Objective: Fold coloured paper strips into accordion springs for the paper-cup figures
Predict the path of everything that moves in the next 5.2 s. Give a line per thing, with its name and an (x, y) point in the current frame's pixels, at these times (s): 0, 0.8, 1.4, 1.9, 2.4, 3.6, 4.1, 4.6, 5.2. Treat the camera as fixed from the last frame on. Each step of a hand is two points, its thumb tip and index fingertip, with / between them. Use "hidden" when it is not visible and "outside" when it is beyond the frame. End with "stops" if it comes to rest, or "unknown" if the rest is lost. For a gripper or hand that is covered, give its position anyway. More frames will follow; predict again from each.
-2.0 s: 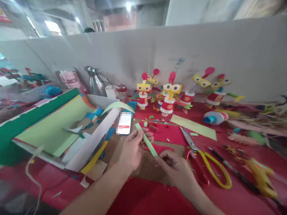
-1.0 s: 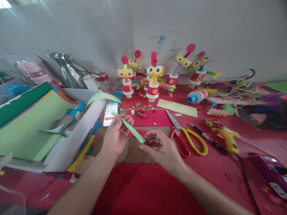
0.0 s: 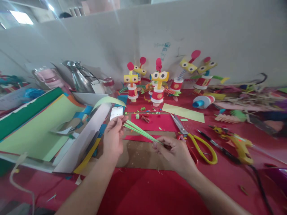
light green paper strip: (141, 131) (126, 135) (131, 142) (129, 140) (129, 141) (139, 140) (140, 142) (135, 143) (146, 134)
light green paper strip: (140, 133) (127, 135) (131, 143) (128, 140) (129, 141) (139, 140) (140, 143) (135, 143) (146, 134)
scissors with red and yellow handles: (188, 136) (183, 132) (186, 136) (183, 174) hidden (174, 174) (173, 176) (185, 158) (195, 143)
left hand: (124, 119)/(124, 118) (124, 119)/(123, 120) (139, 130)/(138, 131) (137, 129)/(136, 130) (137, 130)/(137, 130) (143, 137)/(143, 140) (144, 139)/(143, 143) (143, 136)/(142, 139) (144, 136)/(147, 136)
right hand: (156, 143)/(154, 147) (182, 143)/(179, 137) (196, 151)/(193, 138) (189, 186)/(180, 169) unknown

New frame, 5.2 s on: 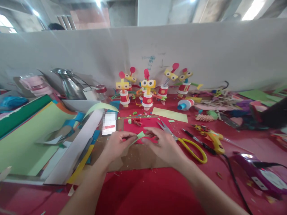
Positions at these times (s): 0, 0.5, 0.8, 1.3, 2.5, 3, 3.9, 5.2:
light green paper strip: (139, 136) (140, 139) (144, 140) (144, 126) (140, 131) stops
light green paper strip: (139, 136) (141, 138) (145, 139) (145, 126) (139, 130) stops
red paper strip: (143, 141) (143, 141) (143, 141) (143, 141) (143, 141) (142, 141) (140, 127) (168, 110)
left hand: (137, 138)/(140, 138) (138, 140)/(140, 140) (140, 144)/(144, 141) (133, 134)/(131, 126) (127, 135)/(130, 132) (129, 143)/(130, 142) (115, 121)/(117, 121) (125, 128)/(126, 128)
right hand: (148, 138)/(145, 132) (149, 134)/(147, 134) (150, 136)/(149, 139) (160, 125)/(161, 125) (156, 134)/(152, 130) (155, 141)/(153, 140) (156, 128)/(156, 130) (180, 118)/(183, 113)

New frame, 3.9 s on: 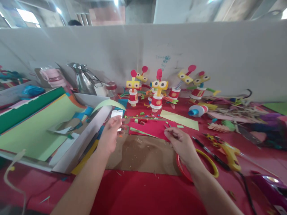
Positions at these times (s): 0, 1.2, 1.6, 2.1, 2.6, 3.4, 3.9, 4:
light green paper strip: (143, 133) (143, 133) (143, 133) (143, 133) (145, 133) (148, 138) (146, 135) (146, 134)
red paper strip: (149, 128) (179, 114) (171, 115) stops
left hand: (123, 119)/(124, 119) (132, 127)/(132, 127) (135, 130)/(135, 129) (120, 124)/(119, 114) (132, 131)/(134, 129) (141, 138)/(147, 141) (134, 129)/(134, 133) (134, 129)/(134, 132)
right hand: (164, 132)/(164, 134) (191, 124)/(195, 119) (168, 131)/(165, 126) (156, 146)/(146, 143) (162, 138)/(159, 138) (153, 142)/(148, 139) (159, 136)/(157, 142) (159, 136)/(157, 141)

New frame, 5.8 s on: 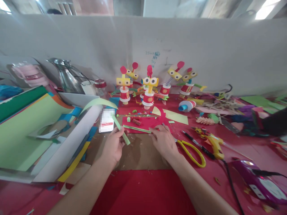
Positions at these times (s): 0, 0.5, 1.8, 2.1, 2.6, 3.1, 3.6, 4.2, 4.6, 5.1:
light green paper strip: (121, 130) (132, 123) (128, 127) (130, 129) (128, 131) (131, 133) (133, 133) (134, 135) (137, 146) (136, 149)
light green paper strip: (137, 129) (135, 123) (136, 125) (133, 123) (130, 128) (132, 126) (131, 131) (132, 133) (130, 146) (125, 149)
left hand: (126, 127)/(124, 129) (136, 132)/(135, 136) (129, 127)/(129, 129) (134, 131)/(132, 132) (136, 131)/(131, 133) (126, 129)/(122, 128) (124, 127)/(119, 123) (124, 127)/(118, 127) (126, 132)/(126, 128) (125, 133)/(126, 129)
right hand: (152, 133)/(149, 131) (147, 134)/(145, 137) (144, 135)/(143, 137) (141, 136)/(141, 139) (138, 141)/(137, 142) (146, 136)/(147, 138) (147, 136)/(148, 140) (148, 138)/(149, 141) (134, 122)/(132, 117) (129, 117)/(126, 114)

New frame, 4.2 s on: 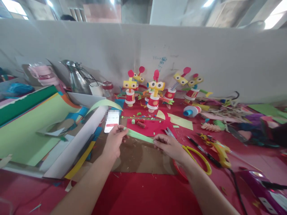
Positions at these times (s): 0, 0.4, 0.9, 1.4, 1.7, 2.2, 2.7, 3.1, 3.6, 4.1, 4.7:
light green paper strip: (140, 137) (143, 149) (142, 152) (143, 153) (143, 147) (157, 130) (163, 127) (163, 127) (163, 127) (164, 127) (143, 137)
light green paper strip: (140, 136) (143, 149) (142, 152) (144, 152) (143, 147) (157, 130) (163, 127) (163, 126) (163, 127) (164, 126) (149, 134)
left hand: (130, 129)/(124, 129) (131, 134)/(131, 130) (131, 136)/(132, 131) (133, 136)/(133, 133) (134, 134)/(133, 133) (133, 128)/(133, 122) (131, 113)/(133, 113) (129, 118)/(131, 114) (129, 125)/(132, 119) (131, 122)/(135, 115) (154, 140)/(153, 146)
right hand: (153, 142)/(154, 145) (140, 124)/(137, 119) (134, 119)/(131, 116) (144, 133)/(142, 135) (145, 146)/(142, 142) (162, 133)/(158, 132) (168, 130)/(165, 129) (167, 130)/(165, 129) (168, 130)/(166, 129) (169, 130)/(167, 129) (154, 140)/(153, 135)

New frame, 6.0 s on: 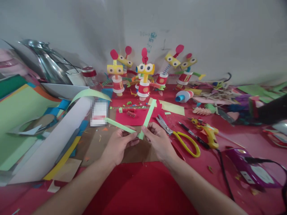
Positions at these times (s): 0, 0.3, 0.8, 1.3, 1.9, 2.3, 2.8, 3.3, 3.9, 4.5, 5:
light green paper strip: (122, 126) (123, 128) (122, 127) (122, 126) (121, 127) (121, 127) (121, 127) (131, 136) (158, 144) (158, 142) (158, 135)
light green paper strip: (148, 119) (147, 120) (146, 118) (144, 116) (144, 115) (144, 114) (146, 113) (144, 112) (139, 113) (132, 112) (133, 111)
right hand: (143, 126)/(145, 130) (141, 126)/(145, 131) (142, 126)/(143, 131) (139, 130)/(140, 133) (138, 132)/(139, 133) (139, 132)/(140, 135) (139, 131)/(138, 134) (139, 132)/(139, 134) (137, 137)/(133, 135) (139, 135)/(136, 130) (140, 132)/(137, 128)

